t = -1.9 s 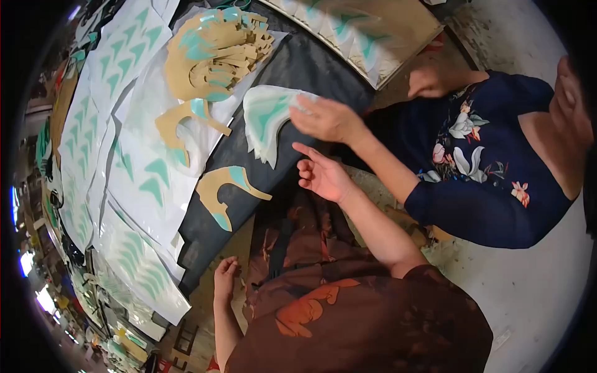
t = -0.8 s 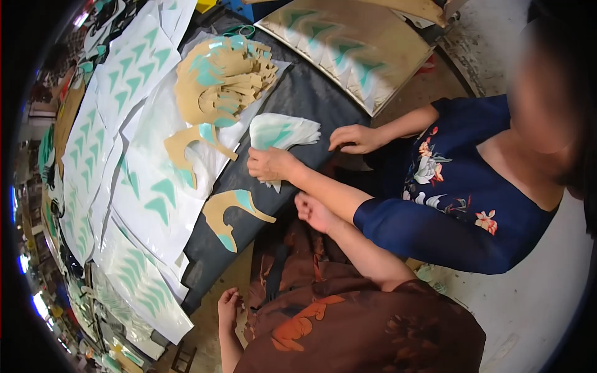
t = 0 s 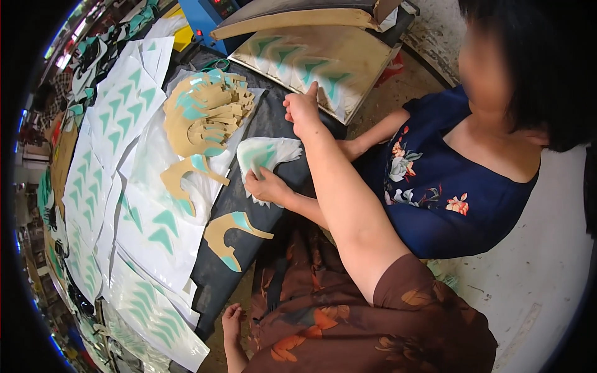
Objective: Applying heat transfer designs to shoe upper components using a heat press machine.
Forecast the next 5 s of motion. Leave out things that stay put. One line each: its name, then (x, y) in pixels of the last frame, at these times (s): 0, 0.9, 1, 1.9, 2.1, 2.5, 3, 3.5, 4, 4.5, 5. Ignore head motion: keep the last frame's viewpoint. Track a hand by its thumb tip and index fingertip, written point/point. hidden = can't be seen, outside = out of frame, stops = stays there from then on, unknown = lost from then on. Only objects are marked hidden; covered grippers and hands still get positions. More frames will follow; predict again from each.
left hand: (239, 309)/(241, 306) (244, 310)/(245, 307) (244, 309)/(245, 305) (238, 305)/(239, 303) (234, 304)/(235, 301) (236, 305)/(237, 302) (239, 305)/(239, 302) (242, 305)/(242, 301) (248, 308)/(248, 305) (257, 316)/(257, 313) (253, 321)/(253, 317)
right hand: (288, 101)/(314, 87) (295, 85)/(314, 72) (287, 87)/(306, 74) (292, 246)/(285, 241) (296, 245)/(292, 243) (322, 240)/(322, 240) (323, 236)/(321, 236) (329, 235)/(327, 235) (328, 235)/(326, 235) (333, 251)/(332, 251) (331, 259)/(329, 259)

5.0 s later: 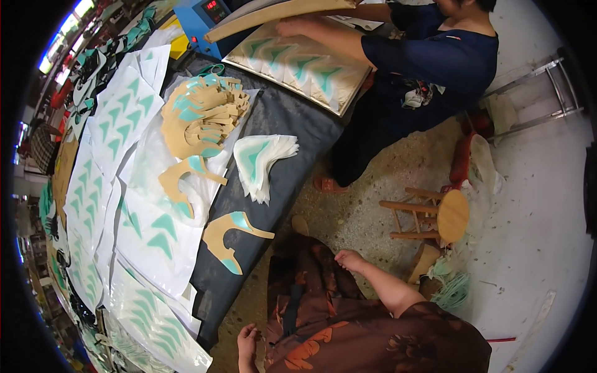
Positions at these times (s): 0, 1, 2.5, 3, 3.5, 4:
left hand: (256, 330)/(256, 326) (250, 331)/(249, 327) (259, 314)/(260, 310) unknown
right hand: (338, 261)/(336, 261) (336, 264)/(334, 262) (346, 242)/(344, 241) (342, 240)/(341, 240) (343, 238)/(341, 238) (341, 235)/(340, 235)

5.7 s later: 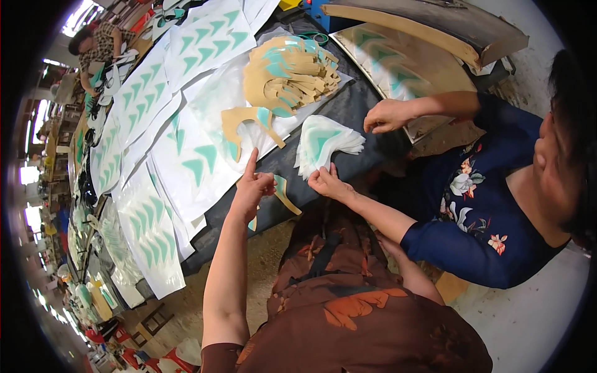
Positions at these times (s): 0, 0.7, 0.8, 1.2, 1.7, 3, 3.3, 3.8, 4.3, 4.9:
left hand: (272, 178)/(257, 154) (265, 190)/(250, 166) (265, 191)/(249, 169) (260, 201)/(243, 179) (244, 228)/(234, 217) (228, 229)/(228, 222) (228, 231)/(227, 225) (233, 234)/(232, 228) (230, 238)/(229, 233) (233, 240)/(232, 235)
right hand: (318, 175)/(316, 176) (324, 161)/(319, 163) (327, 158)/(320, 160) (333, 151)/(325, 148) (368, 232)/(365, 231) (350, 232)/(348, 231) (348, 234)/(346, 232) (352, 233)/(350, 231) stops

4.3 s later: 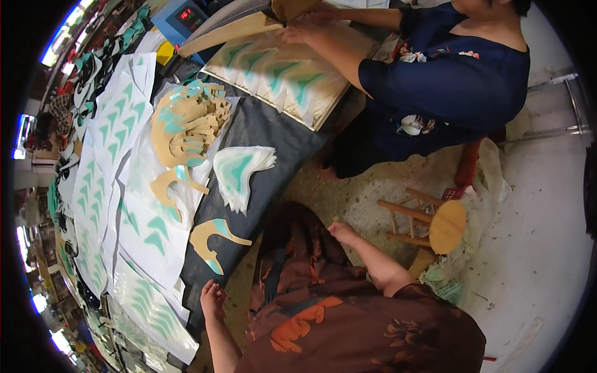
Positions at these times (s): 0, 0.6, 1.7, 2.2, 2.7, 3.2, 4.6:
left hand: (215, 285)/(214, 281) (219, 286)/(217, 281) (225, 294)/(223, 289) (229, 290)/(227, 286) (232, 291)/(231, 287) (230, 287)/(228, 283) (223, 278)/(220, 273)
right hand: (330, 233)/(328, 231) (332, 232)/(330, 231) (330, 227)/(330, 229) (337, 228)/(336, 230) (248, 172)/(245, 176) (320, 210)/(318, 209) (311, 223)/(310, 222)

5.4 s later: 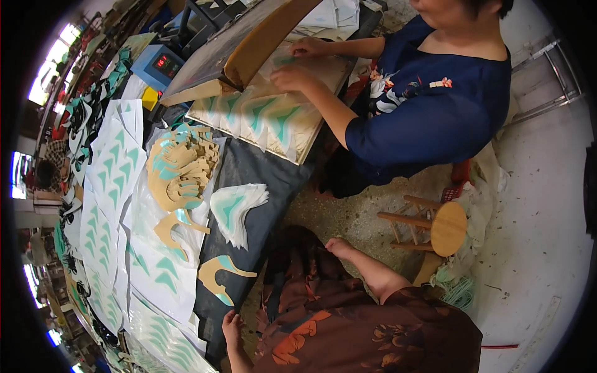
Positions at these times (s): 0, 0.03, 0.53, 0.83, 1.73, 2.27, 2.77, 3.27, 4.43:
left hand: (238, 316)/(235, 311) (238, 316)/(235, 311) (239, 319)/(237, 315) (242, 319)/(239, 315) stops
right hand: (328, 249)/(326, 249) (328, 249)/(326, 249) (329, 251)/(328, 251) (244, 244)/(244, 241) (239, 242)/(242, 241) (237, 219)/(232, 223) (232, 210)/(226, 213) (338, 251)/(338, 250) (340, 253)/(338, 252)

